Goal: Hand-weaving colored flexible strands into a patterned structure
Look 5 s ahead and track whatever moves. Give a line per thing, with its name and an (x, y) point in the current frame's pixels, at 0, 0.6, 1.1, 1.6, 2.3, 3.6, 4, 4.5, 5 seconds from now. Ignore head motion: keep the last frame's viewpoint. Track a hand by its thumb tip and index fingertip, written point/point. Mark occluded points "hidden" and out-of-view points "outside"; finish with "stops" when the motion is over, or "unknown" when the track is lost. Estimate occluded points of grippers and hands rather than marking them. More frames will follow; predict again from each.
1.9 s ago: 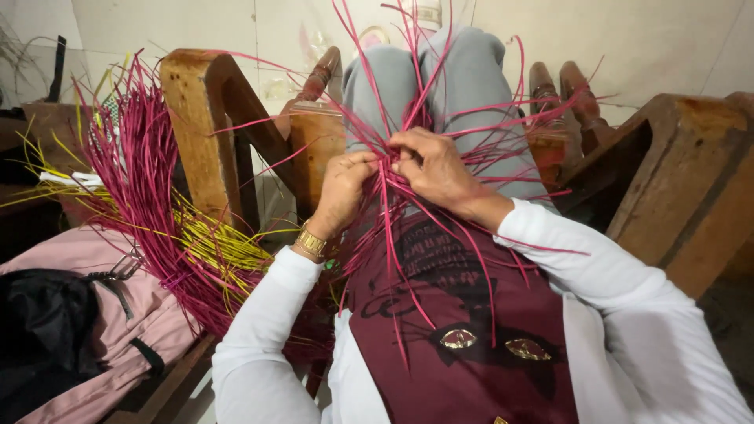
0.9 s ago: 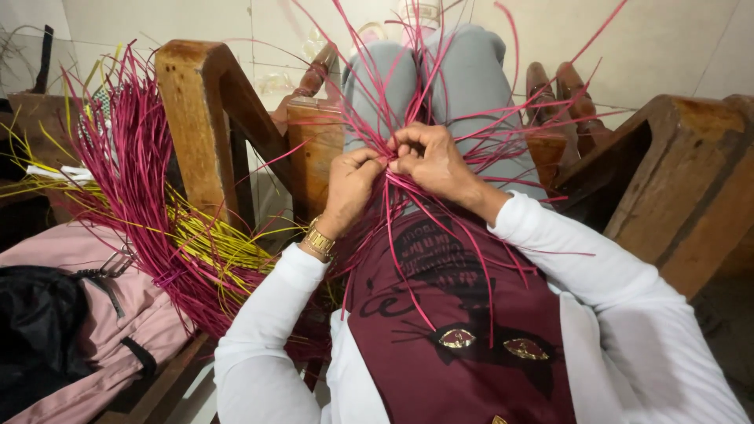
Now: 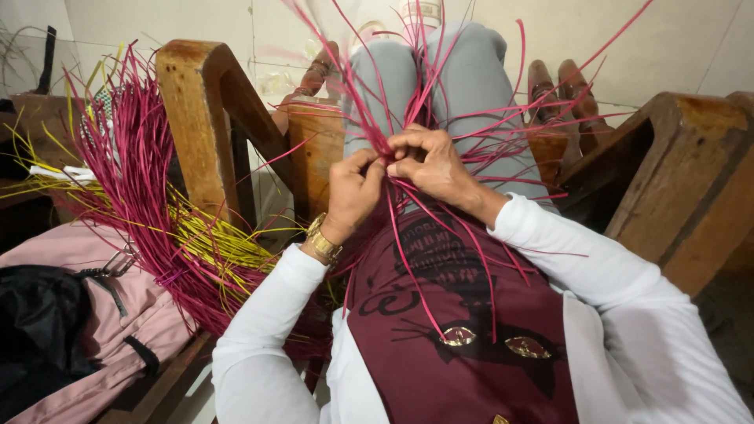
pink woven piece with loose strands: (389, 158) (393, 158) (396, 166) (397, 161) (396, 163) (395, 155) (387, 143) stops
left hand: (380, 161)/(387, 161) (384, 159)/(388, 152) (376, 155)/(376, 153) (371, 137)/(371, 146) (367, 150)/(366, 147) (384, 145)/(386, 139) (374, 147)/(364, 149) (364, 135)/(365, 133) (378, 135)/(378, 131)
right hand: (389, 168)/(384, 148) (388, 166)/(389, 149) (405, 206)/(399, 213) (396, 221)/(399, 213) (396, 218)/(401, 213) (390, 180)/(398, 161) (394, 165)/(387, 145) (395, 166)/(389, 146) (394, 164)/(393, 126)

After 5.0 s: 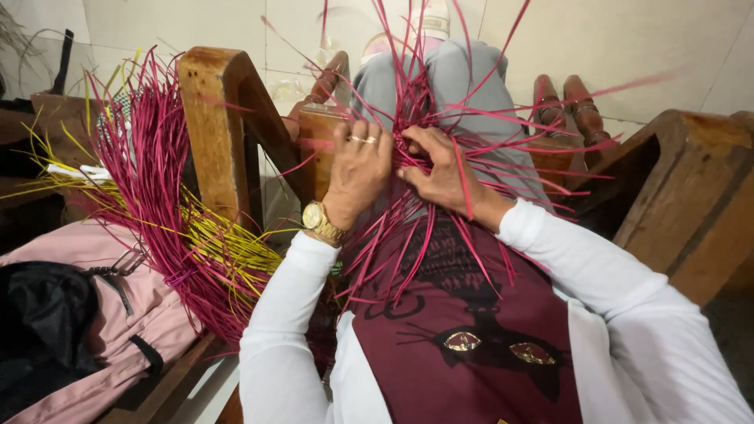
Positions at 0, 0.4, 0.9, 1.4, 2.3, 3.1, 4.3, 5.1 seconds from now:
left hand: (387, 142)/(387, 138) (382, 165)/(381, 154) (371, 155)/(369, 162) (378, 159)/(376, 157) (377, 153)/(384, 154) (382, 165)/(386, 162) (385, 151)/(394, 150) (405, 151)/(406, 161)
right hand: (402, 170)/(402, 133) (399, 170)/(395, 136) (395, 170)/(386, 146) (397, 155)/(391, 142) (393, 194)/(389, 197) (370, 160)/(368, 166) (407, 151)/(410, 156) (414, 163)/(417, 163)

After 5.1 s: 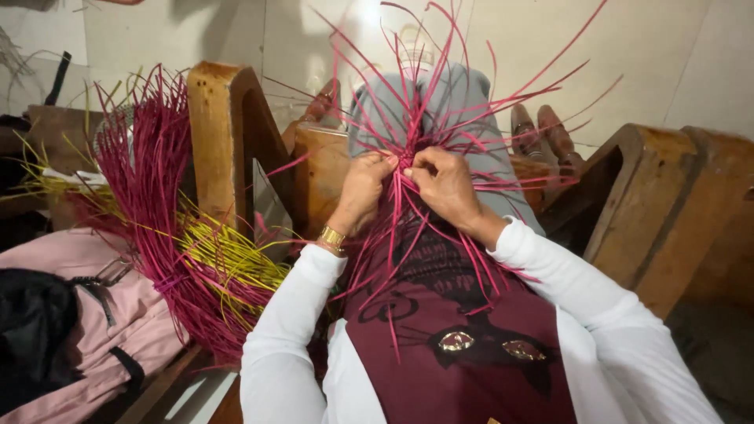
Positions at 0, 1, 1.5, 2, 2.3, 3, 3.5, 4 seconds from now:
pink woven piece with loose strands: (404, 163) (401, 172) (407, 179) stops
left hand: (398, 159)/(400, 169) (399, 165)/(400, 169) (404, 184)/(401, 188) stops
right hand: (407, 170)/(410, 170) (405, 187)/(405, 186) (418, 199)/(415, 197) (416, 200)/(417, 200) (416, 200)/(422, 198) (417, 192)/(413, 193) (409, 198)/(410, 205) (414, 190)/(410, 191)

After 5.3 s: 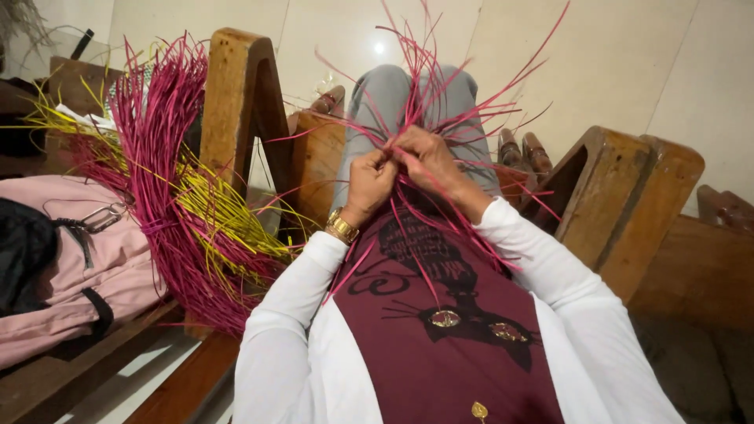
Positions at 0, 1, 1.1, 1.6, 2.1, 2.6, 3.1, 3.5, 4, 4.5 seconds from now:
left hand: (391, 161)/(393, 165) (392, 156)/(393, 160) (392, 157)/(394, 161) (388, 167)/(392, 169) (398, 161)/(394, 169) (401, 162)/(391, 169) (399, 159)/(396, 154) (398, 153)/(395, 158) (382, 156)/(380, 169) (407, 153)/(402, 157)
right hand: (394, 150)/(384, 148) (405, 171)/(406, 174) (407, 170)/(405, 172) (388, 153)/(382, 151) (397, 199)/(395, 203) (400, 174)/(397, 175) (396, 160)/(390, 148) (402, 154)/(400, 155) (356, 202)/(347, 198) (407, 150)/(399, 140)

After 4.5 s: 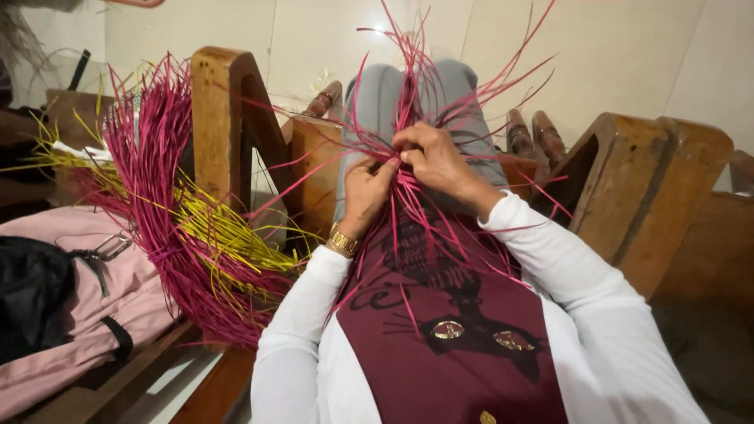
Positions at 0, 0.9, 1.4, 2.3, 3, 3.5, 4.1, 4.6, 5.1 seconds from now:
pink woven piece with loose strands: (401, 163) (397, 162) (393, 163) (384, 165) (383, 159) (383, 159) (381, 158) (388, 161) (390, 160)
left hand: (400, 159)/(396, 162) (396, 155)/(404, 156) (384, 156)/(385, 165) (373, 161)/(378, 161) (373, 155)/(378, 155) (372, 158)/(377, 157) (371, 155)/(377, 155) (381, 160)/(383, 163) (381, 153)/(387, 153)
right hand: (400, 156)/(390, 146) (392, 157)/(390, 148) (381, 174)/(375, 173) (382, 142)/(377, 142) (383, 146)/(379, 144) (382, 136)/(381, 132) (379, 146)/(379, 149) (376, 131)/(375, 130) (391, 163)/(389, 164)

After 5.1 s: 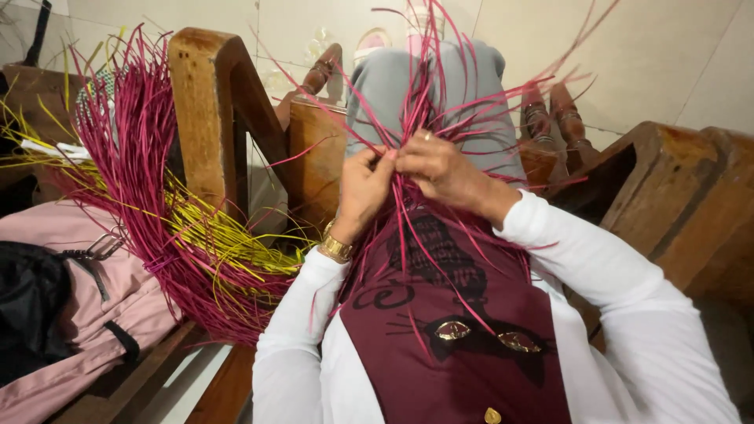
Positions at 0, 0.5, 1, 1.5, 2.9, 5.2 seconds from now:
pink woven piece with loose strands: (399, 165) (406, 171) (399, 167) (401, 166) (423, 157) (405, 157)
left hand: (389, 155)/(396, 155) (395, 161)/(397, 165) (390, 155)/(395, 158) (396, 155)/(401, 160) (416, 144)/(418, 139) (385, 159)/(383, 146)
right hand: (401, 170)/(399, 173) (400, 133)/(395, 129) (407, 171)/(404, 172) (404, 177)/(404, 179) (428, 142)/(422, 130) (388, 135)/(385, 127)

